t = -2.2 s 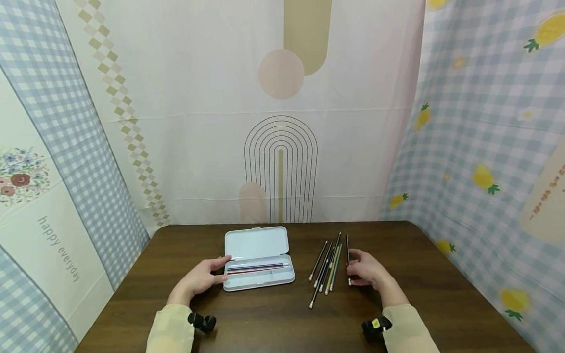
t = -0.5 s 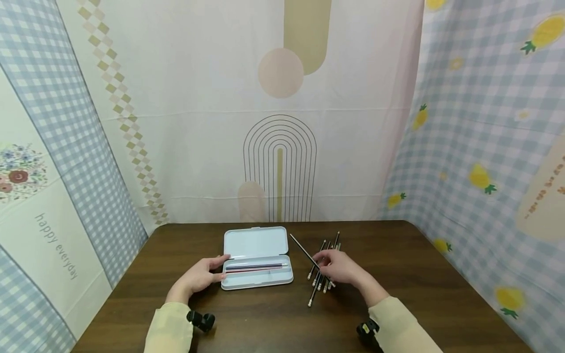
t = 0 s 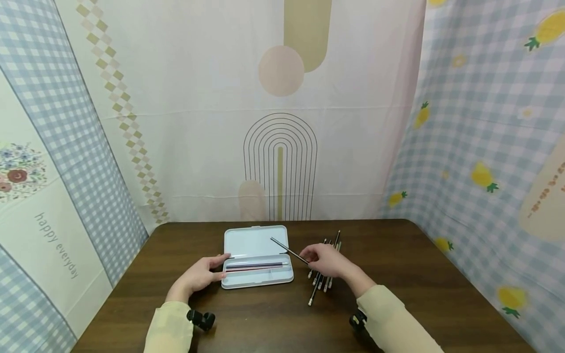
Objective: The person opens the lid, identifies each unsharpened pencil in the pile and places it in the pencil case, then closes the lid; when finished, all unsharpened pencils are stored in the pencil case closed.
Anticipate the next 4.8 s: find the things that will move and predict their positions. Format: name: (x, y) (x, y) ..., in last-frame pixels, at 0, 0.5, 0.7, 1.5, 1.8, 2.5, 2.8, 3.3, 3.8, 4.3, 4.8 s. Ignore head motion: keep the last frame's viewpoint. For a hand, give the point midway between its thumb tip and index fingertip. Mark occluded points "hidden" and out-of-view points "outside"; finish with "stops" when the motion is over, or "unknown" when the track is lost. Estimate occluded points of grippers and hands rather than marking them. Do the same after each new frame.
black pencil: (295, 254) (284, 256) (281, 257) (267, 259) (260, 258) (256, 259) stops
right hand: (306, 261) (297, 262) (294, 262) (282, 262) (277, 260) (270, 258) stops

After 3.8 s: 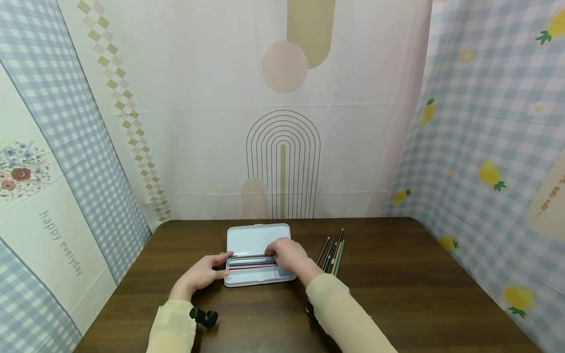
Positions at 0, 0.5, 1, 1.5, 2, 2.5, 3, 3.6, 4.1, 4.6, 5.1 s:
right hand: (272, 255) (272, 256) (273, 256) (274, 256) (282, 253) (301, 252) (318, 250) (342, 249) (343, 256) (341, 262) (340, 263)

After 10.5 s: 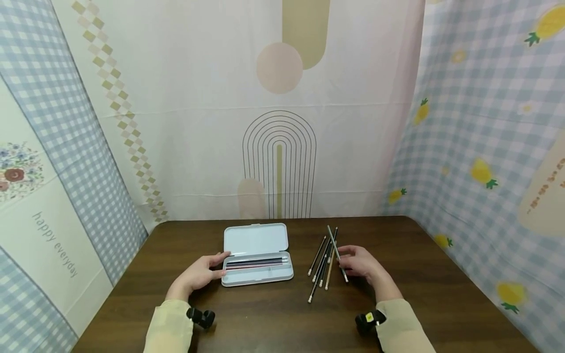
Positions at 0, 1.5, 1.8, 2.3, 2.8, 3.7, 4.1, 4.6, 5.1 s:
green pencil: (337, 254) (292, 250) (274, 252) (259, 256) (255, 258) stops
right hand: (340, 257) (302, 256) (289, 255) (278, 256) (271, 256) stops

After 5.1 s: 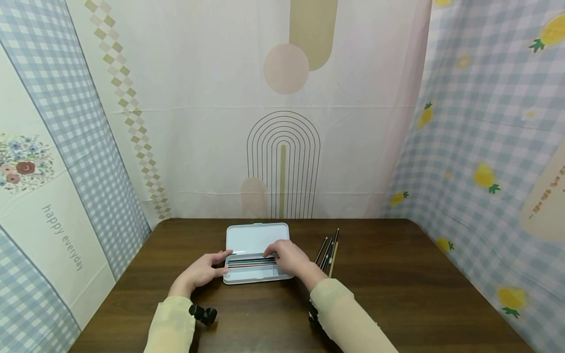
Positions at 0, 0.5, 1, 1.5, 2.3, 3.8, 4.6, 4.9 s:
right hand: (274, 256) (286, 253) (302, 252) (321, 252) (334, 261) (333, 265) stops

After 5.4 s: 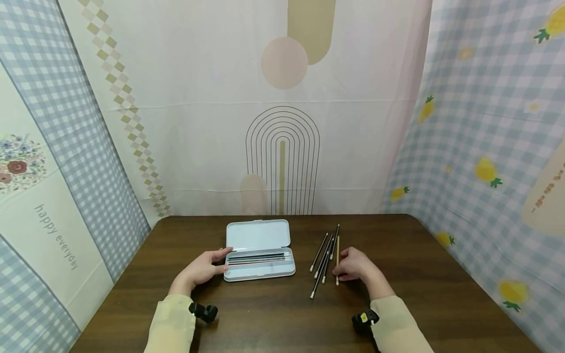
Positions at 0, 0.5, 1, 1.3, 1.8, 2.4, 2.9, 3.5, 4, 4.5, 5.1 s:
tan wooden pencil: (338, 260) (338, 261) (341, 265) (345, 265) (352, 263) (352, 257) (347, 255) (328, 249) (293, 247) (262, 252) (257, 255)
right hand: (338, 264) (339, 266) (343, 270) (348, 270) (354, 266) (354, 260) (351, 257) (332, 254) (306, 253) (286, 252) (274, 255)

